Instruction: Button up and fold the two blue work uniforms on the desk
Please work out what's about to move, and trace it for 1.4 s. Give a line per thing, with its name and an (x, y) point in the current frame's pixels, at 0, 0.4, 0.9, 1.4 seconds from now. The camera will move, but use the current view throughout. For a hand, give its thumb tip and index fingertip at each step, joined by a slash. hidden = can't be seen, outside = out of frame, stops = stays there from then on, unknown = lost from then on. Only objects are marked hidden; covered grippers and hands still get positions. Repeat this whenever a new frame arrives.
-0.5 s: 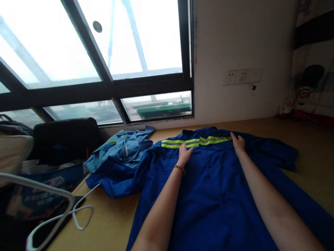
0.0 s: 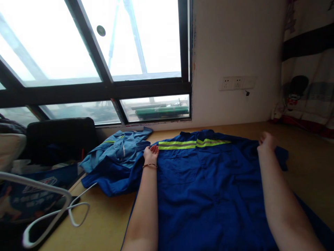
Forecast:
left hand: (151, 146)/(153, 145) (152, 142)/(150, 142) (174, 138)/(178, 144) (193, 147)/(191, 145)

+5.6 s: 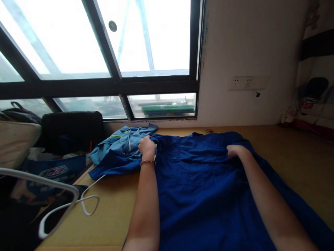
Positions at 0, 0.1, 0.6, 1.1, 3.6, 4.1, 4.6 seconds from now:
dark blue work shirt with reflective stripes: (204, 188) (203, 189) (207, 193) (208, 193) (204, 179) stops
left hand: (152, 142)/(152, 138) (154, 140)/(150, 135) (191, 145)/(202, 142) (188, 149)/(193, 144) (174, 135)/(172, 133) (170, 133)/(168, 137) (170, 135)/(166, 138)
right hand: (226, 157)/(226, 154) (222, 158)/(222, 157) (209, 132)/(206, 126) (210, 145)/(212, 141) (251, 132)/(253, 132) (241, 131)/(242, 131) (240, 135)/(241, 130)

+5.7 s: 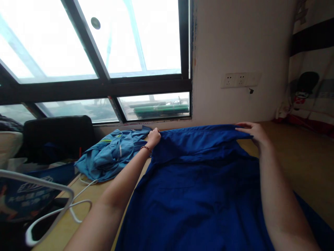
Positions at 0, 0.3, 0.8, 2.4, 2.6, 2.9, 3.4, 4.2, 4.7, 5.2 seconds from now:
dark blue work shirt with reflective stripes: (204, 188) (203, 188) (200, 189) (199, 177) (197, 163) (197, 154) (198, 175) (197, 182) stops
left hand: (160, 134)/(160, 133) (180, 159)/(180, 148) (151, 166)/(161, 157) (160, 137)/(159, 135) (157, 109)/(155, 106) (152, 125)/(149, 120) (144, 178)/(155, 160) (168, 208)/(173, 193) (164, 221)/(173, 196) (162, 200)/(171, 193)
right hand: (236, 133)/(239, 127) (231, 139)/(234, 141) (236, 142)/(235, 140) (224, 132)/(227, 131) (227, 111)/(230, 108) (242, 121)/(244, 115) (258, 192)/(246, 183) (233, 207)/(224, 182) (180, 202)/(171, 197) (182, 183)/(172, 186)

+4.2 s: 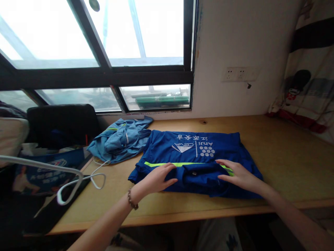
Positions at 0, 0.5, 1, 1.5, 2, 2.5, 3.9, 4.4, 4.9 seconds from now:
left hand: (173, 179)/(176, 170) (171, 188)/(176, 172) (168, 175)/(174, 170) (169, 183)/(174, 174) (172, 184)/(174, 180) (189, 164)/(183, 168) (179, 162)/(177, 164) (190, 183)/(190, 182) (161, 173)/(160, 162)
right hand: (222, 178)/(216, 162) (182, 176)/(175, 173) (183, 163)/(176, 165) (179, 190)/(179, 189) (178, 163)/(178, 155) (216, 172)/(217, 168) (205, 186)/(199, 189) (199, 184)/(195, 169) (229, 177)/(226, 163)

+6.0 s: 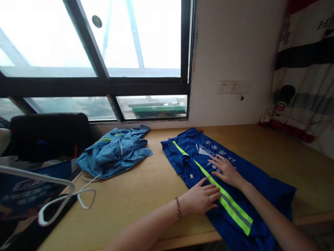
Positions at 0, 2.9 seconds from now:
left hand: (217, 205)/(223, 194) (223, 229)/(228, 209)

